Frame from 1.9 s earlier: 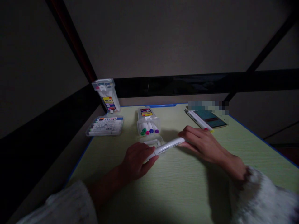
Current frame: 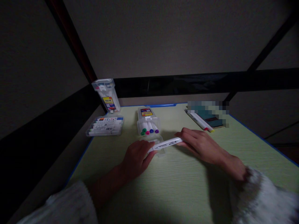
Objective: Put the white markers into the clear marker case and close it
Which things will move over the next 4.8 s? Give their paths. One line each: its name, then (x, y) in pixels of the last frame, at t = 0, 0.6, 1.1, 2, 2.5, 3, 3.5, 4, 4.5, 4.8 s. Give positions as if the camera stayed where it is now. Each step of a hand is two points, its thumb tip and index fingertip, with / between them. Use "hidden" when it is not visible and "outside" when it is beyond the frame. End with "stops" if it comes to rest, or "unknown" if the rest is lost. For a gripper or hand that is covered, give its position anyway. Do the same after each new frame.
white marker with light blue end: (163, 145) (163, 145) (163, 145) (163, 145) (163, 145) (163, 145) (162, 143) (161, 147) (159, 142) (160, 140)
left hand: (155, 151)/(155, 146) (155, 151)/(156, 146) (155, 151)/(156, 145) (156, 151)/(155, 145) (153, 151)/(157, 145) (155, 151)/(156, 147) (153, 145)/(157, 141) (152, 146)/(158, 144) (152, 150)/(160, 142) (151, 149)/(160, 141)
right hand: (178, 144)/(177, 141) (178, 144)/(177, 142) (177, 144)/(176, 142) (177, 144)/(176, 142) (177, 144)/(178, 143) (177, 144)/(176, 142) (174, 147)/(174, 145) (171, 153)/(174, 151) (172, 149)/(173, 145) (173, 149)/(173, 145)

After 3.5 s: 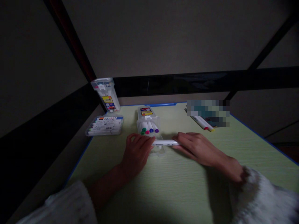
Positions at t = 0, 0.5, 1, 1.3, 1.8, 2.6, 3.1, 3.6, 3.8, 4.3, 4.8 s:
white marker with light blue end: (162, 143) (160, 147) (159, 141) (159, 140) (159, 140) (162, 145) (162, 145) (161, 147) (163, 150) (160, 145) (160, 142)
left hand: (152, 145)/(156, 140) (151, 146)/(158, 144) (151, 150)/(159, 142) (150, 149)/(160, 140) (151, 151)/(160, 139) (152, 151)/(162, 141) (153, 153)/(165, 142) (153, 156)/(166, 144) stops
right hand: (174, 147)/(173, 145) (171, 153)/(174, 150) (172, 149)/(173, 145) (173, 149)/(173, 145) (171, 152)/(166, 143) (170, 159)/(165, 160) (170, 160)/(165, 161) (168, 171)/(161, 163) (173, 193)/(161, 166) (168, 184)/(158, 163) (166, 173)/(158, 157)

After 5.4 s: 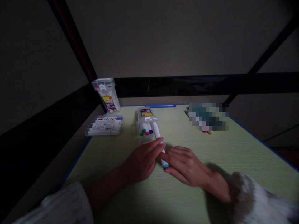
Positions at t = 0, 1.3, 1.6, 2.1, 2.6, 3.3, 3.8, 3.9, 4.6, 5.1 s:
white marker with light blue end: (159, 142) (159, 137) (158, 136) (157, 134) (155, 132) (154, 130) stops
left hand: (154, 157)/(166, 147) (153, 161)/(166, 158) (153, 162)/(166, 157) (153, 159)/(165, 153) (152, 158)/(164, 149) (154, 154)/(163, 142) (154, 153)/(161, 141) stops
right hand: (166, 170)/(158, 158) (166, 159)/(161, 156) (167, 158)/(161, 156) (165, 159)/(159, 153) (168, 157)/(165, 152) (163, 163)/(165, 168) (163, 160)/(160, 162) stops

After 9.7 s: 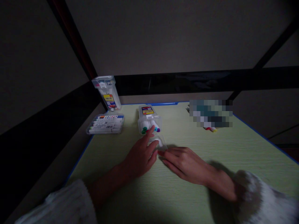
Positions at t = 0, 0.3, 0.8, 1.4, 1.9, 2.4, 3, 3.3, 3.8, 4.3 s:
left hand: (154, 151)/(160, 146) (155, 150)/(159, 146) (155, 150)/(159, 148) (155, 150)/(159, 143) (156, 150)/(158, 137) (156, 150)/(159, 138) (155, 149)/(160, 138) (155, 149)/(160, 139) (155, 150)/(160, 140) (154, 151)/(159, 142)
right hand: (164, 160)/(160, 160) (165, 160)/(161, 160) (165, 160)/(161, 160) (164, 160)/(159, 159) (164, 160)/(159, 159) (164, 161)/(159, 159) (164, 160)/(159, 159) (166, 160)/(160, 157) (176, 145)/(171, 146) (181, 137)/(177, 136)

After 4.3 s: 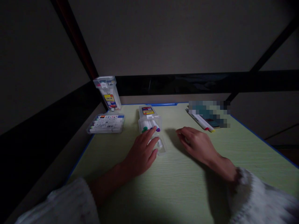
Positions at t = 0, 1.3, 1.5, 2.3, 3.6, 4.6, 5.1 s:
white marker with red end: (198, 121) (198, 121) (198, 121) (198, 121) (194, 121) (189, 122) (187, 122)
right hand: (181, 136)/(177, 135) (193, 131)/(192, 124) (193, 131)/(192, 124) (197, 129)/(199, 123) (196, 129)/(194, 126) (195, 130)/(193, 129) (193, 131)/(191, 130)

